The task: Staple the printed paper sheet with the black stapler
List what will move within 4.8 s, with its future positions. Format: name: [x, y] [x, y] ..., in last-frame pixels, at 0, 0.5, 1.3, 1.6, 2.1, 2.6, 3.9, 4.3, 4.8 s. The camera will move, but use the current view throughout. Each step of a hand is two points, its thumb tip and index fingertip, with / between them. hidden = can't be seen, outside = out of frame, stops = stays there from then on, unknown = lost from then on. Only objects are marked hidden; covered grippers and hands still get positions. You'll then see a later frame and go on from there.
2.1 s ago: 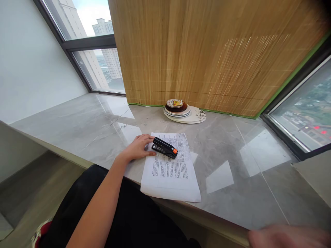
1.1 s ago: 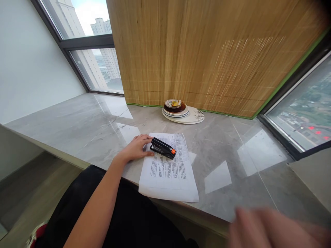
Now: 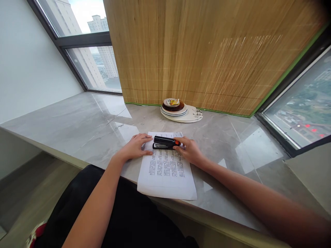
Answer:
left hand: [153, 153]/[155, 140] [153, 153]/[154, 140] [150, 140]/[151, 134] [148, 143]/[153, 138] [148, 141]/[152, 140] [152, 141]/[153, 137] [142, 126]/[145, 126] [138, 124]/[140, 126] [143, 125]/[143, 125]
right hand: [175, 146]/[172, 141] [176, 145]/[174, 142] [170, 144]/[163, 141] [167, 150]/[160, 149] [170, 146]/[161, 145] [164, 146]/[165, 136] [197, 131]/[194, 129] [199, 131]/[197, 131] [192, 128]/[190, 127]

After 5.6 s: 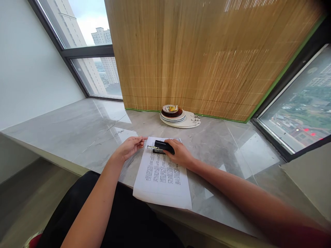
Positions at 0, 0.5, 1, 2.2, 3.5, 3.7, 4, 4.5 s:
left hand: [144, 138]/[147, 138] [150, 145]/[148, 139] [153, 150]/[153, 144] [152, 149]/[153, 148] stops

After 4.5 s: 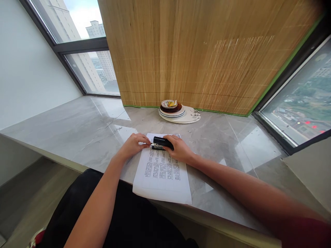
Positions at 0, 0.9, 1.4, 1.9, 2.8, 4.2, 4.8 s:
black stapler with orange button: [163, 143] [166, 144] [163, 147] [202, 145] [194, 159] [186, 161] [185, 162]
left hand: [149, 145]/[151, 146] [149, 144]/[150, 144] [154, 144]/[151, 140] [162, 159]/[165, 153] [172, 175]/[180, 164] [174, 180]/[184, 172] [172, 178]/[183, 173]
right hand: [164, 147]/[162, 140] [165, 146]/[163, 140] [164, 149]/[162, 142] [201, 147]/[201, 141] [193, 163]/[185, 152] [191, 164]/[178, 157] [192, 166]/[177, 159]

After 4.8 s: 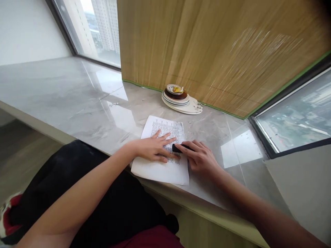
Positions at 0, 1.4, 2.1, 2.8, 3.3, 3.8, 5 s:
black stapler with orange button: [182, 149] [185, 140] [149, 127] [156, 131] [155, 129] [158, 127] [160, 126]
printed white paper sheet: [162, 149] [189, 164] [157, 150] stops
left hand: [167, 162]/[179, 159] [142, 108]/[146, 113] [133, 103]/[137, 108] [149, 125]/[152, 121] [150, 134]/[152, 123] [150, 130]/[150, 125] [147, 122]/[146, 113]
right hand: [188, 153]/[176, 145] [185, 131]/[184, 133] [149, 117]/[151, 110] [161, 121]/[154, 119] [161, 134]/[160, 128] [178, 119]/[174, 124] [165, 128]/[163, 123]

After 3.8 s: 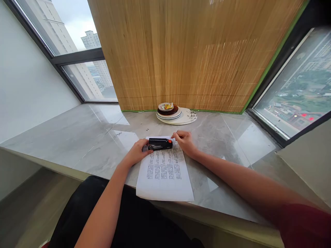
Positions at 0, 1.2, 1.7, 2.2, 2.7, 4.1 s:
left hand: [152, 150]/[151, 146] [147, 144]/[145, 135] [145, 146]/[149, 140] [142, 141]/[145, 138] [146, 139]/[146, 136] [143, 134]/[147, 134]
right hand: [173, 134]/[171, 140] [164, 145]/[162, 141] [166, 151]/[158, 151] [167, 142]/[163, 139] [162, 145]/[162, 139] [185, 126]/[184, 129]

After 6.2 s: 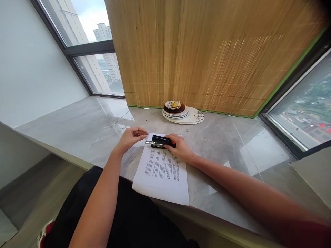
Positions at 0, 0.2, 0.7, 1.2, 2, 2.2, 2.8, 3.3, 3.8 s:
left hand: [148, 136]/[148, 131] [149, 139]/[149, 136] [151, 144]/[153, 132] [150, 144]/[153, 134] [151, 142]/[153, 139] [153, 143]/[153, 142] [150, 141]/[152, 139] [150, 143]/[149, 145] [150, 142]/[149, 144]

